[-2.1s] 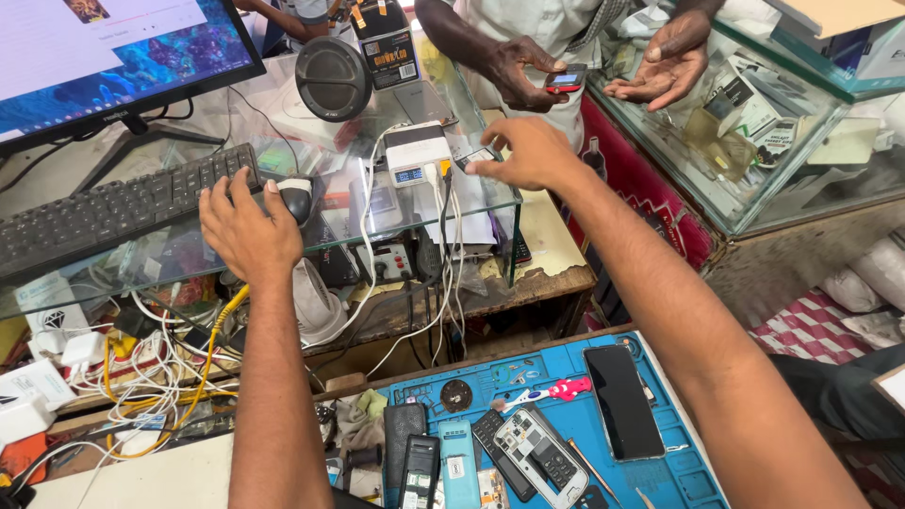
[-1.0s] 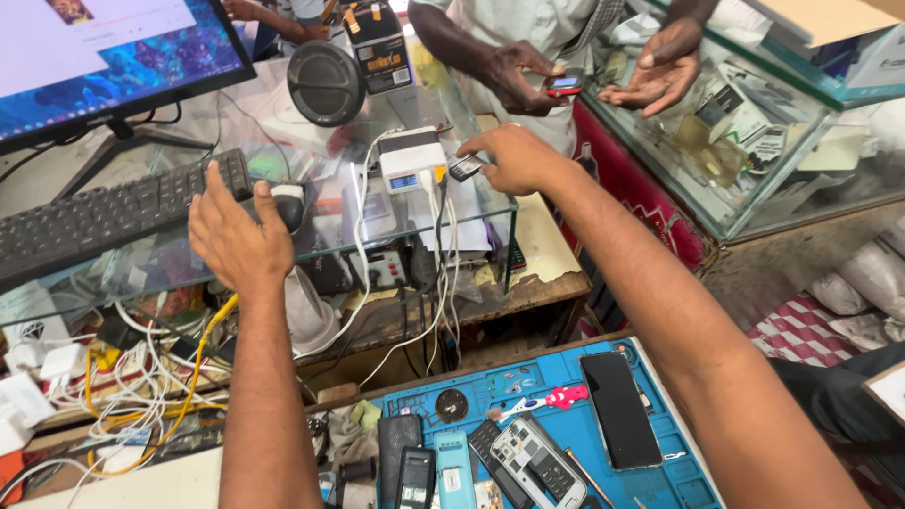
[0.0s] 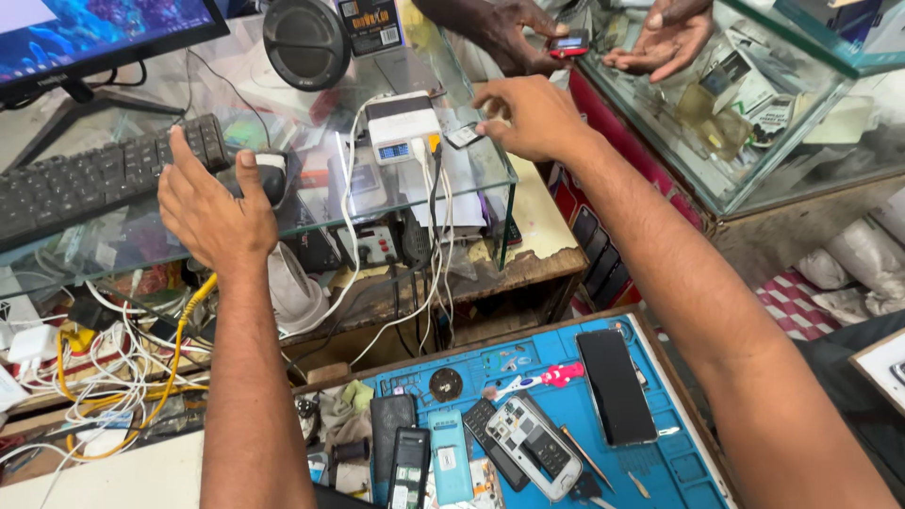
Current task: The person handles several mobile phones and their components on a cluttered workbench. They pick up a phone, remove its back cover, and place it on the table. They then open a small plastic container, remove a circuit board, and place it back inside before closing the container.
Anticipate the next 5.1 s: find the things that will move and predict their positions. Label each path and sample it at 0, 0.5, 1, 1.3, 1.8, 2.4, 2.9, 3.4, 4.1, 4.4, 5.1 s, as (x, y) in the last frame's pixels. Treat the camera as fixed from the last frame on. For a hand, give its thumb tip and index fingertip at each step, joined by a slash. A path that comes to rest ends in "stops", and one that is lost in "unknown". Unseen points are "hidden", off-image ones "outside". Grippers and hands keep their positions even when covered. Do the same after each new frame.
black power bank: hidden (322, 503) (322, 503) (322, 503) (322, 503) (322, 503) (322, 503) (302, 496) outside (407, 499) outside
left hand: (253, 150)/(171, 129) (249, 147)/(170, 126) (245, 151)/(161, 132) (249, 153)/(176, 136) (254, 155)/(210, 146) (211, 223)/(154, 198) outside/(244, 487) outside/(291, 450) outside/(426, 468) outside/(432, 463) outside/(423, 465)
right hand: (480, 132)/(479, 104) (478, 148)/(464, 122) (470, 97)/(497, 100) (569, 266)/(579, 258) (725, 426)/(735, 429) (737, 409)/(744, 410) (563, 443)/(564, 434) outside outside/(447, 458) outside/(447, 451) outside/(439, 449)

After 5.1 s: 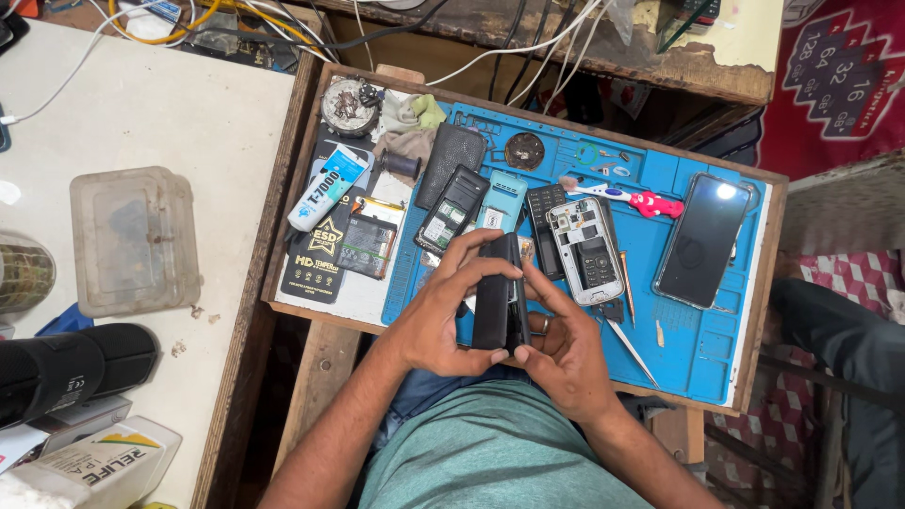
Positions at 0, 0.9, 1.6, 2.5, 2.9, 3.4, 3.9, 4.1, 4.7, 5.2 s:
black power bank: (499, 294) (512, 301) (527, 332) (538, 322) (577, 317) (634, 314) stops
teal keypad phone: (452, 209) (452, 209) (452, 209) (452, 209) (462, 233) (402, 247) (406, 231) (411, 231) (483, 244) (464, 261)
teal phone back cover: (499, 204) (499, 204) (499, 204) (499, 204) (499, 204) (499, 204) (499, 204) (484, 242) (472, 269) (495, 258)
left hand: (498, 358)/(513, 270) (512, 335)/(509, 257) (523, 367)/(551, 283) (531, 287)/(523, 246) (484, 272)/(452, 211) (374, 243)/(433, 204) (425, 233)/(413, 202) (417, 239)/(410, 198) (476, 258)/(465, 201) (461, 255)/(463, 214)
right hand: (515, 347)/(527, 264) (531, 344)/(538, 266) (539, 317)/(569, 305) (580, 317)/(555, 286) (582, 310)/(610, 262) (668, 288)/(688, 253) (528, 296)/(545, 269) (465, 285)/(474, 249) (541, 287)/(562, 238) (470, 319)/(491, 274)

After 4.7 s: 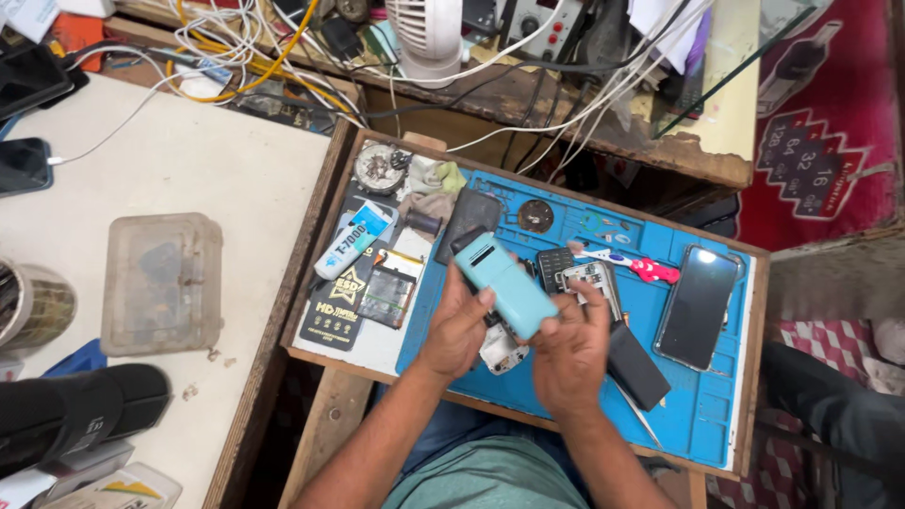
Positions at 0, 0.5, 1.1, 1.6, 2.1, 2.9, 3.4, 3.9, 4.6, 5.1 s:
black power bank: (635, 368) (635, 368) (635, 368) (635, 368) (635, 368) (635, 368) (635, 368) (609, 346) (606, 344) (554, 339)
teal keypad phone: (498, 280) (487, 292) (499, 310) (516, 318) (342, 445) outside hidden hidden hidden hidden
teal phone back cover: (506, 286) (529, 279) (550, 304) (517, 325) outside outside hidden hidden hidden hidden
left hand: (492, 291)/(485, 239) (477, 289)/(480, 253) (484, 291)/(493, 274) (504, 296)/(506, 274) (392, 401)/(376, 352) outside unknown
right hand: (550, 324)/(571, 282) (479, 351)/(503, 308) (495, 358)/(512, 314) (539, 346)/(544, 319) (550, 364)/(541, 315) (564, 340)/(558, 310) (545, 356)/(549, 324) (597, 372)/(634, 330) (591, 380)/(624, 342) (550, 381)/(567, 337)

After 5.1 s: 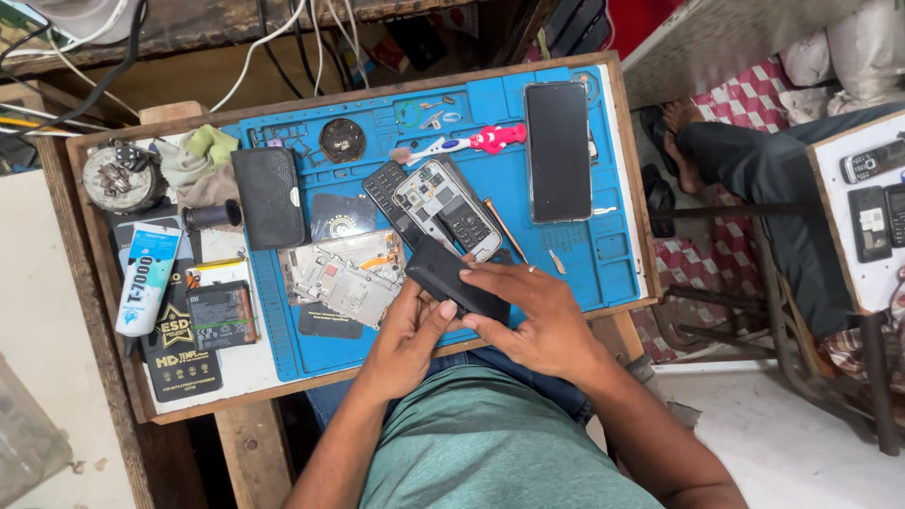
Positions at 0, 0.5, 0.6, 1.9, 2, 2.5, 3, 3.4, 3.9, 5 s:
black power bank: (457, 280) (552, 212) (571, 200) (614, 183) stops
black keypad phone: (392, 202) (392, 202) (392, 202) (427, 261) (468, 266) (497, 267) (487, 226) (473, 247) (457, 256) (395, 247)
black phone back cover: hidden hidden hidden (422, 268) (465, 273) (493, 276) (484, 231) (468, 254) (454, 263) (474, 212)
white smartphone frame: (447, 211) (447, 211) (447, 211) (515, 198) (525, 176) stops
left hand: (452, 305)/(457, 260) (457, 311)/(444, 250) (435, 292)/(414, 234) (421, 310)/(438, 298) (462, 322)/(480, 316) (478, 301)/(470, 244) (485, 274)/(454, 218) (470, 287)/(432, 228) (467, 275)/(429, 220) (356, 249)/(402, 214)
right hand: (469, 323)/(468, 273) (530, 251)/(557, 205) (549, 231)/(579, 187) (496, 263)/(506, 216) (482, 272)/(473, 226) (511, 268)/(506, 192) (525, 246)/(508, 193) (517, 270)/(494, 221) (500, 306)/(463, 237) (524, 223)/(516, 190)

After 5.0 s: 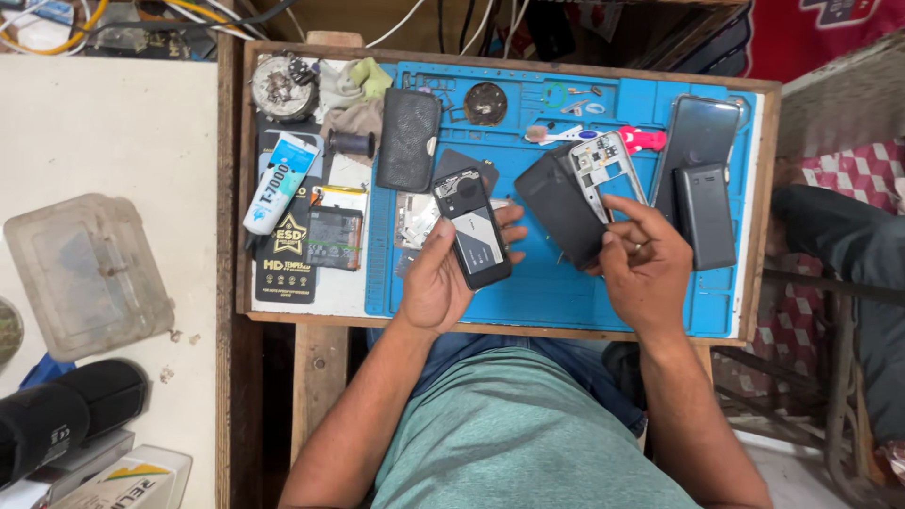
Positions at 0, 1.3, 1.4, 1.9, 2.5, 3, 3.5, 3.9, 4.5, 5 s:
black keypad phone: (472, 229) (481, 228) (477, 223) (470, 222) (453, 226) (457, 222) (450, 214) (449, 214) (479, 231) (471, 236)
black phone back cover: (560, 212) (522, 210) stops
grey phone battery: (478, 240) (496, 272) (529, 265) (573, 249) (552, 257) (552, 246) (556, 245) (555, 252) (575, 251) (554, 248)
left hand: (441, 221)/(490, 198) (435, 213)/(502, 202) (414, 210)/(493, 195) (381, 213)/(486, 192) (365, 217)/(472, 195) (365, 214)/(474, 188) (403, 200)/(468, 196) (397, 199)/(465, 199) (402, 215)/(494, 191) (408, 227)/(484, 199)
right hand: (605, 235)/(607, 201) (503, 288)/(524, 252) (530, 275)/(543, 245) (582, 251)/(581, 238) (559, 260)/(557, 248) (559, 250)/(552, 240) (562, 251)/(555, 242) (562, 257)/(556, 250) (581, 256)/(581, 242) (569, 256)/(555, 237)

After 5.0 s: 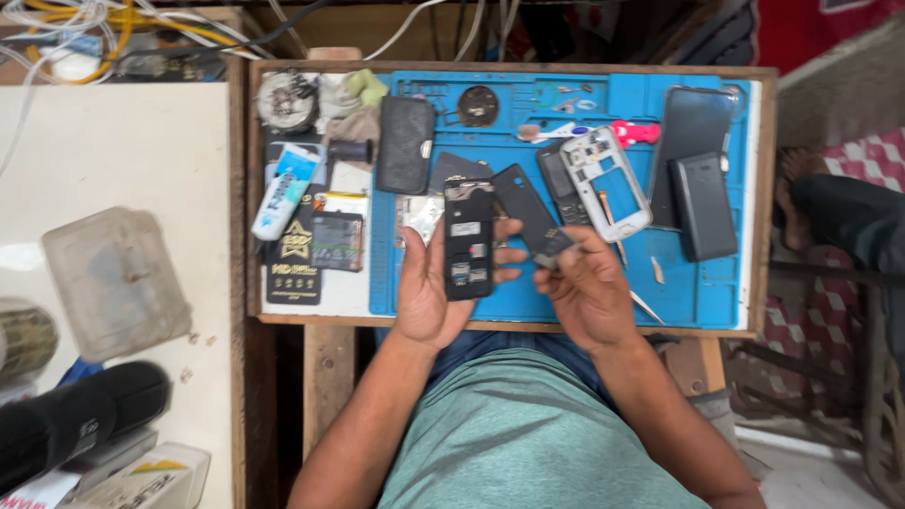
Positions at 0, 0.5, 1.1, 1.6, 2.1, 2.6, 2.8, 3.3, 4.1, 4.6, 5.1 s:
black keypad phone: (468, 238) (452, 245) (400, 226) (250, 264) (313, 252) (394, 204) (398, 202) (419, 226) (445, 230) stops
grey phone battery: (554, 247) (513, 267) (458, 254) (322, 261) (377, 271) hidden hidden hidden hidden hidden hidden
dark grey keypad phone: (561, 188) (561, 188) (556, 193) (567, 202) (557, 217) (584, 225) stops
left hand: (405, 230)/(481, 201) (492, 267)/(474, 246) (439, 243)/(418, 225) (291, 261)/(261, 242) (347, 261)/(315, 235) (405, 217)/(414, 177) (408, 222)/(411, 173) (417, 251)/(415, 191) (499, 310)/(541, 286) (654, 462)/(665, 409) (655, 435)/(656, 380)
right hand: (569, 255)/(556, 237) (522, 289)/(514, 250) (555, 247)/(584, 216) (573, 246)/(597, 217) (552, 262)/(580, 237) (560, 291)/(579, 274) (553, 293)/(569, 275) (531, 296)/(545, 277) (463, 289)/(475, 240) (400, 306)/(395, 257) (400, 311)/(397, 260)

